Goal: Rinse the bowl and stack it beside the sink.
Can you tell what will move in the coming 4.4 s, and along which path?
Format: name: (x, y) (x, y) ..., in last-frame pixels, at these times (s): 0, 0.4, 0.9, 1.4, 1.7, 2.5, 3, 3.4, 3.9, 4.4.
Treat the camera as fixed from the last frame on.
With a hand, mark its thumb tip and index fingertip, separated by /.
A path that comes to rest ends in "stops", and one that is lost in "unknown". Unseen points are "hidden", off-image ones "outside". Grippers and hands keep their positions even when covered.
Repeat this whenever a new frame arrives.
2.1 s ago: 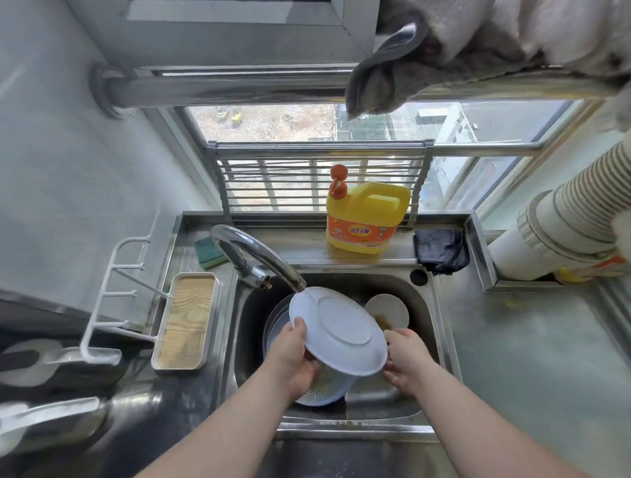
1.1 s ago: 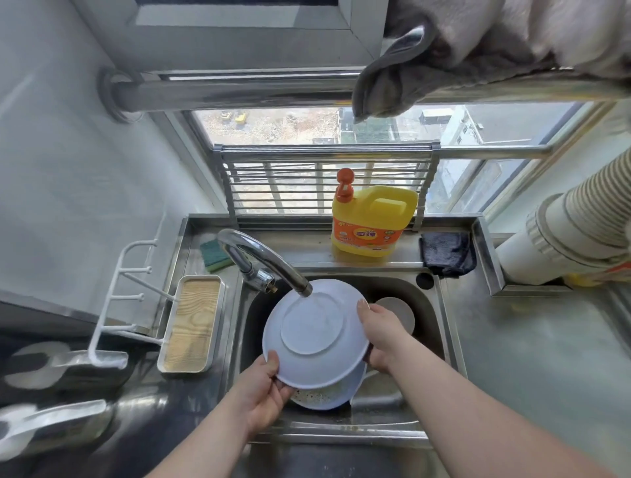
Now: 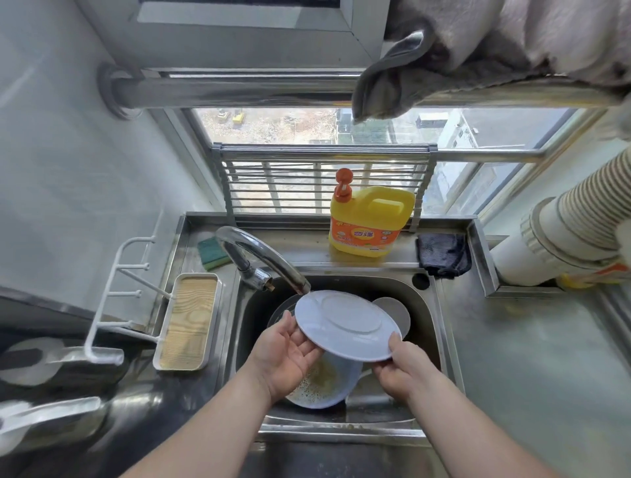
white plate: (347, 325) (301, 339) (368, 334) (334, 329) (297, 331) (373, 367) (390, 368) (512, 360) (551, 375) (560, 372)
left hand: (288, 315)/(313, 314) (254, 335)/(276, 340) (300, 313)/(326, 331) (292, 341)/(293, 308) (264, 342)/(262, 311) (328, 360)/(349, 382) (349, 365)/(363, 362) (467, 352)/(483, 346) (500, 365)/(499, 356) (366, 349)/(380, 344)
right hand: (388, 336)/(378, 336) (338, 331)/(335, 330) (418, 335)/(407, 336) (393, 344)/(389, 321) (343, 329)/(336, 319) (428, 357)/(412, 353) (453, 357)/(434, 354) (580, 369)/(573, 353) (623, 396)/(622, 378) (456, 335)/(453, 316)

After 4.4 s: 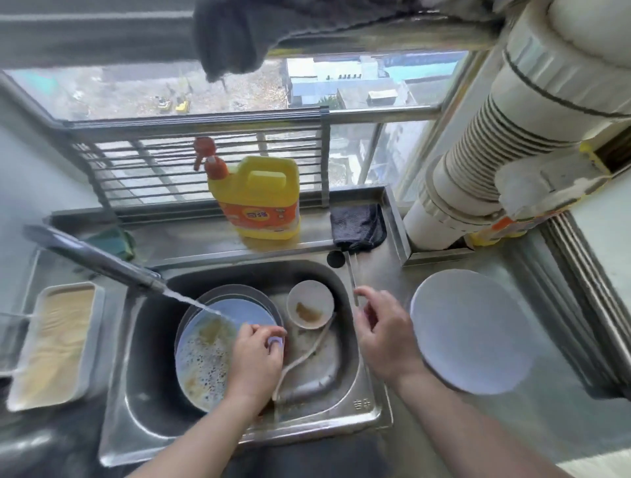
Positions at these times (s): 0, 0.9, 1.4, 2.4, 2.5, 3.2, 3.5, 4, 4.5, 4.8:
blue plate: (219, 353) (231, 362) (228, 351) (223, 326) (213, 327) (254, 326) (267, 299) (205, 315) (233, 360) (247, 344)
left hand: (273, 341)/(288, 334) (181, 388)/(183, 391) (166, 383)/(173, 379) (156, 359)/(163, 324) (142, 350)/(150, 320) (211, 359)/(233, 353) (171, 310)/(219, 304) (151, 311)/(141, 299) (180, 334)/(203, 338) (203, 353)/(223, 352)
right hand: (359, 312)/(355, 292) (271, 340)/(277, 335) (272, 339)/(283, 310) (274, 321)/(263, 316) (261, 325)/(251, 322) (275, 306)/(273, 281) (306, 294)/(302, 264) (230, 307)/(216, 313) (277, 337)/(264, 340) (287, 346)/(281, 335)

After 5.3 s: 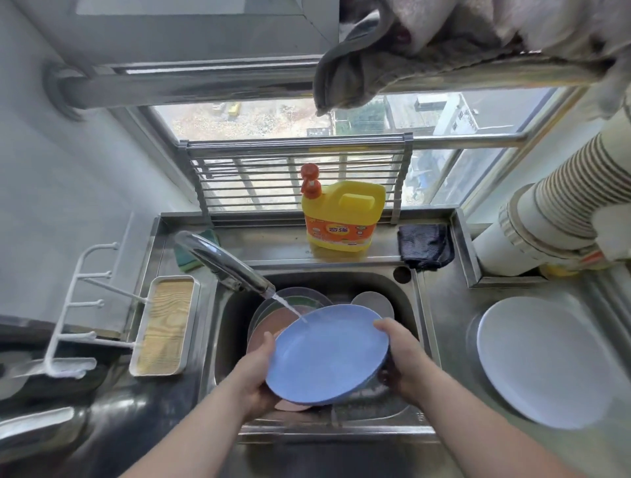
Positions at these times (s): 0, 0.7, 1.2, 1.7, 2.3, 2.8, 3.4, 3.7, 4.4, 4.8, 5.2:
blue plate: (327, 354) (326, 313) (314, 329) (282, 343) (324, 336) (334, 340) (289, 314) (261, 330) (301, 325) (333, 322) (318, 338)
left hand: (266, 333)/(299, 339) (293, 341)/(290, 329) (270, 319)/(277, 323) (231, 329)/(259, 337) (274, 324)/(284, 320) (288, 321)/(299, 315) (239, 320)/(254, 321) (223, 351)/(232, 347) (258, 345)/(267, 334) (275, 300)/(302, 312) (272, 356)/(295, 331)
right hand: (370, 330)/(368, 339) (338, 362)/(351, 333) (348, 355)/(348, 349) (295, 318)/(296, 321) (375, 316)/(361, 320) (381, 349)/(385, 329) (320, 312)/(317, 306) (286, 307)/(285, 308) (333, 303)/(335, 304) (365, 324)/(372, 311) (369, 353)/(357, 333)

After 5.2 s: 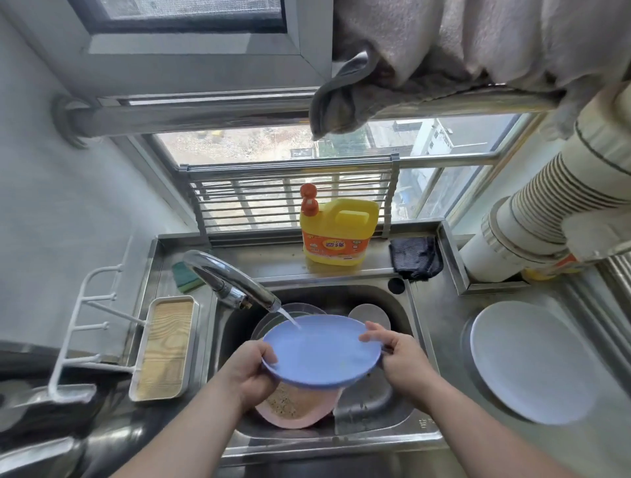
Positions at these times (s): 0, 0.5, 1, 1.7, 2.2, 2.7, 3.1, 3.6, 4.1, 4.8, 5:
blue plate: (320, 350) (284, 359) (282, 354) (269, 368) (248, 371) (279, 357) (320, 348) (351, 379) (492, 350) (538, 358) (538, 358)
left hand: (277, 370)/(297, 345) (262, 387)/(254, 360) (279, 406)/(276, 389) (243, 401)/(251, 365) (234, 381)/(224, 370) (254, 378)/(253, 371) (265, 348)/(289, 360) (313, 417)/(332, 414) (445, 350)/(445, 324) (391, 357)/(393, 349) (290, 384)/(287, 370)
right hand: (370, 362)/(358, 343) (319, 359)/(314, 346) (318, 320)/(318, 316) (299, 331)/(304, 319) (291, 316)/(283, 318) (345, 341)/(340, 348) (357, 349)/(356, 322) (383, 331)/(380, 321) (573, 366)/(567, 348) (487, 343)/(476, 323) (375, 353)/(364, 342)

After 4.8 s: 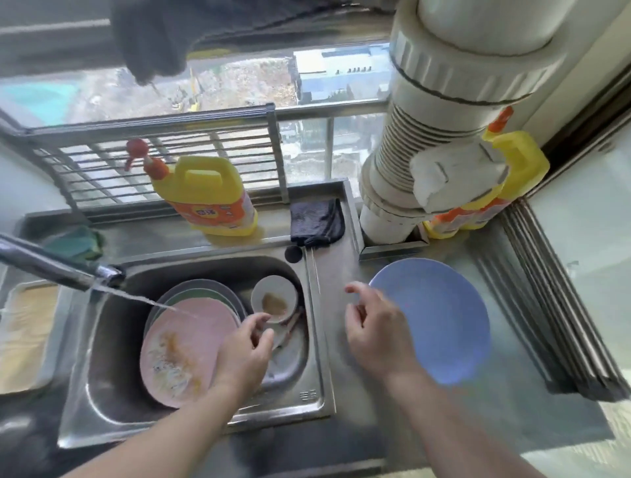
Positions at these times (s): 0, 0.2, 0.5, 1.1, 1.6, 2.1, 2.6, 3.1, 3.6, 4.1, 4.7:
pink plate: (187, 352) (187, 352) (181, 354) (166, 334) (157, 327) (154, 307) (142, 335) (162, 334) (151, 311) (105, 331) (170, 321)
left hand: (270, 331)/(273, 322) (168, 366)/(171, 352) (153, 372)/(152, 370) (168, 375)/(184, 368) (149, 330)/(154, 322) (105, 304)/(123, 293) (144, 362)/(109, 331) (143, 345)/(168, 347) (140, 311)/(174, 313) (66, 297)/(89, 292) (152, 329)/(195, 327)
right hand: (354, 308)/(346, 288) (247, 328)/(242, 317) (237, 346)/(243, 335) (197, 293)/(212, 282) (212, 314)/(216, 296) (232, 310)/(221, 288) (195, 372)/(189, 368) (233, 310)/(221, 315) (189, 319)/(204, 273) (178, 331)/(176, 322) (210, 282)/(209, 260)

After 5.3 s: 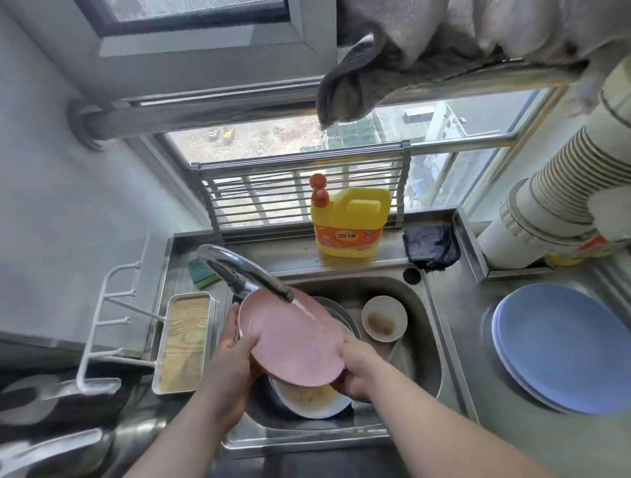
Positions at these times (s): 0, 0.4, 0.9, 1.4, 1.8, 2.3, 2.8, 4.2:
pink plate: (292, 335) (326, 338) (298, 341) (334, 337) (361, 343) (307, 321) (292, 350) (283, 360)
left hand: (257, 334)/(243, 304) (293, 353)/(308, 347) (251, 357)/(282, 359) (282, 335)/(296, 341) (315, 325)/(321, 314) (263, 333)/(275, 332) (258, 371)/(272, 367) (254, 370)/(267, 370)
right hand: (327, 348)/(317, 332) (378, 326)/(373, 322) (317, 311)/(310, 315) (390, 327)/(375, 320) (409, 345)/(399, 344) (346, 299)/(338, 306) (326, 319)/(318, 315) (303, 317)/(296, 324)

